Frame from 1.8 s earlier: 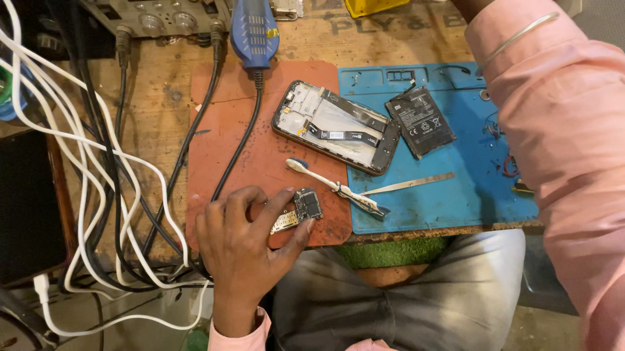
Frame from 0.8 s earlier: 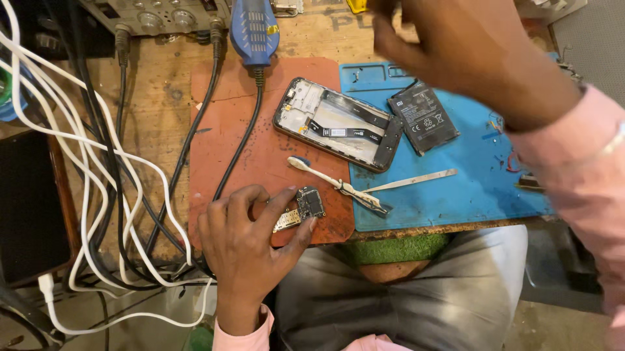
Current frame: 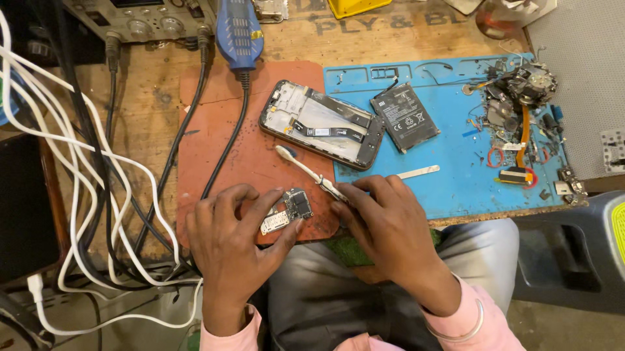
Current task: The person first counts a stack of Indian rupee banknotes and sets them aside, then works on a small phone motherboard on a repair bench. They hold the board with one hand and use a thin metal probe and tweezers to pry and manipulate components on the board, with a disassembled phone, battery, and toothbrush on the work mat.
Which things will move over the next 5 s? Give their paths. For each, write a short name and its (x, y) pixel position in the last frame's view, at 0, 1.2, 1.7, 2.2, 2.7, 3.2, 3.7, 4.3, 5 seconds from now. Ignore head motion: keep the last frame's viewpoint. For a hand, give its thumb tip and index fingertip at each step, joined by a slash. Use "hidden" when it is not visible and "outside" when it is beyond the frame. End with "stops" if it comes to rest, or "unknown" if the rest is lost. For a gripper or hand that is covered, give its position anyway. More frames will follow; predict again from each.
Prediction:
small phone motherboard: (287, 212) (289, 217) (296, 210) (301, 218) (294, 217) (273, 222) (273, 225) (295, 233) (329, 210)
white toothbrush: (324, 183) (379, 236) (352, 238) (340, 225) (352, 234) (329, 229) (342, 230) (347, 244) (381, 215)
left hand: (295, 223)/(276, 191) (296, 228)/(272, 198) (305, 222)/(285, 192) (309, 228)/(288, 199) (305, 230)/(281, 198) (293, 232)/(254, 194) (293, 237)/(257, 201) (305, 252)/(284, 213) (335, 237)/(320, 193)
right hand: (340, 209)/(340, 184) (382, 250)/(380, 227) (346, 246)/(340, 211) (346, 250)/(339, 217) (353, 253)/(341, 222) (334, 245)/(325, 224) (338, 247)/(333, 227) (348, 260)/(343, 241) (390, 222)/(384, 205)

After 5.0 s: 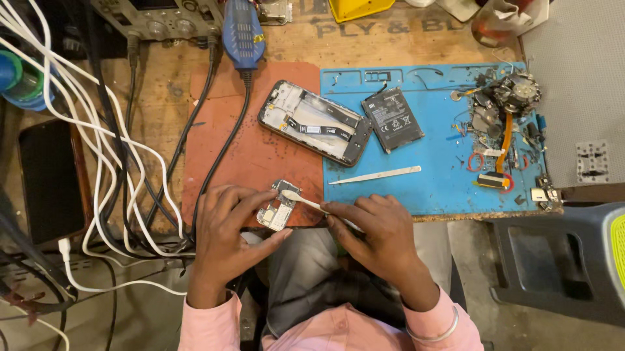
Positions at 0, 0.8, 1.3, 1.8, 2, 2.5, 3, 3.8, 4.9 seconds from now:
small phone motherboard: (278, 206) (275, 171) (268, 181) (267, 170) (264, 164) (257, 172) (254, 179) (267, 179) (271, 192)
white toothbrush: (332, 214) (384, 166) outside (339, 50) (335, 84) (321, 183) (328, 183) (459, 144) (464, 139)
left hand: (283, 229)/(270, 191) (272, 193)/(257, 162) (264, 203)/(251, 175) (265, 193)/(252, 162) (272, 187)/(249, 154) (264, 194)/(227, 157) (263, 202)/(217, 166) (278, 201)/(241, 175) (281, 214)/(258, 158)
right hand: (330, 220)/(325, 205) (366, 154)/(365, 139) outside unknown

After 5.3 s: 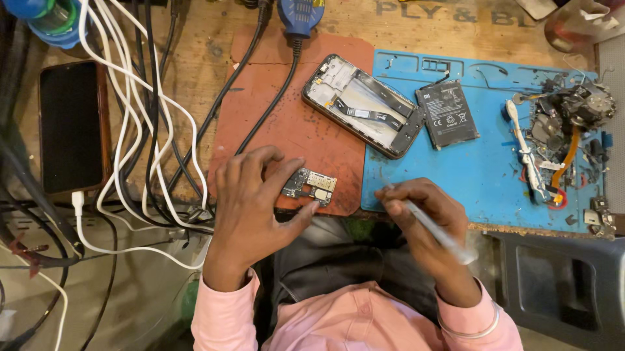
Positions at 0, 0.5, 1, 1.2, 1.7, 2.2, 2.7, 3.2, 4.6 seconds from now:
small phone motherboard: (309, 184) (308, 180) (298, 180) (297, 179) (300, 179) (303, 179) stops
metal tweezers: (428, 222) (386, 210) (375, 219) (374, 219) (372, 225) (365, 229) (356, 233) stops
left hand: (315, 208)/(296, 161) (315, 197)/(287, 172) (303, 198)/(277, 174) (302, 198)/(277, 174) (305, 197)/(280, 174) (308, 196)/(284, 173) (308, 195)/(284, 175) (306, 196)/(283, 178) (304, 199)/(283, 181)
right hand: (396, 199)/(391, 186) (353, 195)/(352, 179) (331, 193)/(336, 188) (330, 193)/(335, 188) (334, 194)/(338, 189) (332, 196)/(337, 191) (331, 203)/(331, 195) (338, 205)/(332, 197) (338, 207)/(330, 201)

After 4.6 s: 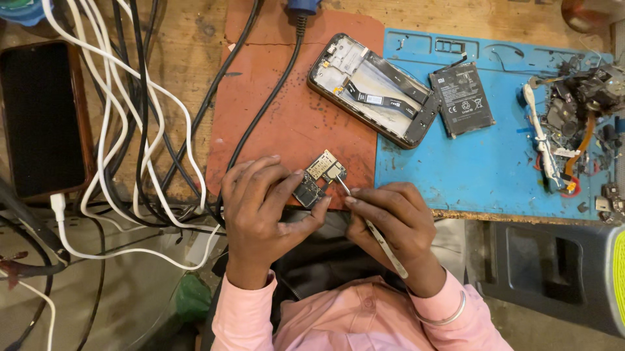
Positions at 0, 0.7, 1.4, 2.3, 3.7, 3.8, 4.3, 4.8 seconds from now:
right hand: (356, 203)/(350, 198) (357, 206)/(353, 198) (360, 215)/(358, 204) stops

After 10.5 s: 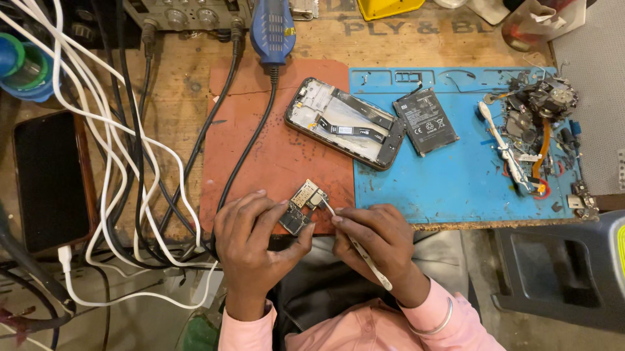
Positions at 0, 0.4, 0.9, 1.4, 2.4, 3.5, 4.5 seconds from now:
metal tweezers: (356, 244) (362, 235) (361, 237) (363, 240) (361, 215) stops
left hand: (307, 221)/(283, 205) (326, 242)/(283, 226) (305, 232)/(276, 180) (320, 234)/(271, 188) (294, 229)/(292, 203) stops
right hand: (342, 224)/(339, 218) (345, 225)/(349, 213) (348, 220)/(344, 208) (346, 220)/(344, 212) (324, 214)/(329, 207) (322, 222)/(331, 217) (328, 213)/(328, 203)

